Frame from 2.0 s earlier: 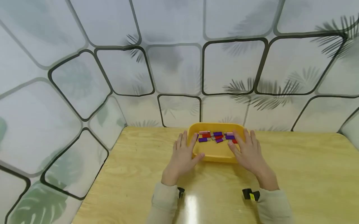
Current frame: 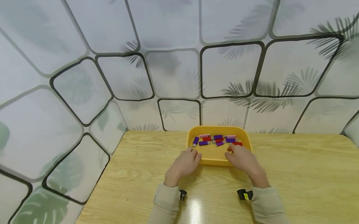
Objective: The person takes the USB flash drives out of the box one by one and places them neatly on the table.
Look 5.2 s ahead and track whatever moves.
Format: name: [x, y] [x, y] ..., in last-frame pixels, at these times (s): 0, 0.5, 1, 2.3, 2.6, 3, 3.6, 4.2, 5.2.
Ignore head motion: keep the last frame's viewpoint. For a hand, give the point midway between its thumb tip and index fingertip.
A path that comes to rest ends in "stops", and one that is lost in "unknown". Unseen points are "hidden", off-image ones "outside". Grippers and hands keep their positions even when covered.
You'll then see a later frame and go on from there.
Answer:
right hand: [226, 152] [223, 148] [223, 155] [227, 148] [227, 148] [227, 148] [228, 150] [224, 149] [232, 138]

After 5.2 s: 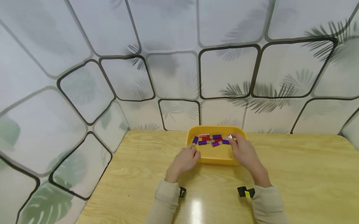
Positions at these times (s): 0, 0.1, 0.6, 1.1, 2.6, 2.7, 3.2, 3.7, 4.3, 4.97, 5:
red USB flash drive: [232, 138] [231, 138] [227, 146] [225, 161] hidden hidden hidden hidden [234, 178] [236, 188] [236, 188]
right hand: [230, 137] [229, 138] [223, 145] [219, 158] [225, 181] [225, 181] [228, 181] [230, 180] stops

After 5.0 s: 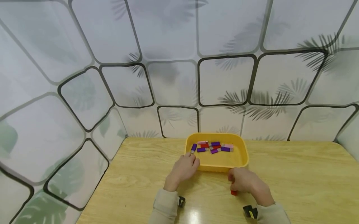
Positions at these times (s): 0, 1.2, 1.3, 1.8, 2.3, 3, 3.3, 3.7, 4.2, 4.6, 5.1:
right hand: [231, 185] [222, 183] [220, 183] [219, 162] [224, 155] [224, 152] [223, 150] [213, 140] [209, 142] stops

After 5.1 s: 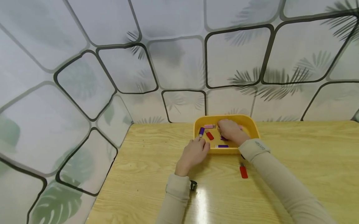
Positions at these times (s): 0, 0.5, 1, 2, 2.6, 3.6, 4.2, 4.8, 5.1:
purple USB flash drive: hidden hidden hidden hidden [228, 135] [227, 136] [227, 137] [223, 140] [220, 147]
right hand: [219, 129] [219, 129] [218, 128] [219, 130] [223, 136] [224, 137] [224, 138] [218, 141] [213, 149]

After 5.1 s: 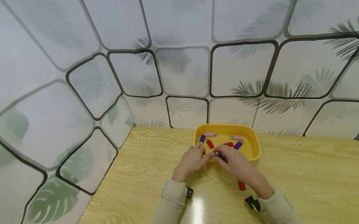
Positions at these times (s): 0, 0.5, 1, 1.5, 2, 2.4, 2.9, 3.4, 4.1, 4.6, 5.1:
purple USB flash drive: [220, 156] hidden hidden hidden [220, 177] [220, 175] [224, 174] [227, 175] [231, 176] [233, 179] [235, 180]
right hand: [213, 157] [211, 178] [212, 175] [215, 172] [216, 179] [217, 177] [222, 176] [224, 177] [228, 179] [231, 181] [233, 182]

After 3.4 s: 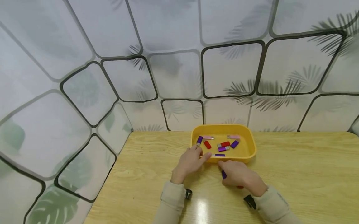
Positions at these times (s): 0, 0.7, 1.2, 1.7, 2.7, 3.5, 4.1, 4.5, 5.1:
purple USB flash drive: [224, 174] [228, 175] [230, 178] [232, 178] stops
right hand: [221, 176] [225, 178] [228, 180] [230, 181] [231, 180] [231, 179] [231, 180] [230, 179] [229, 156]

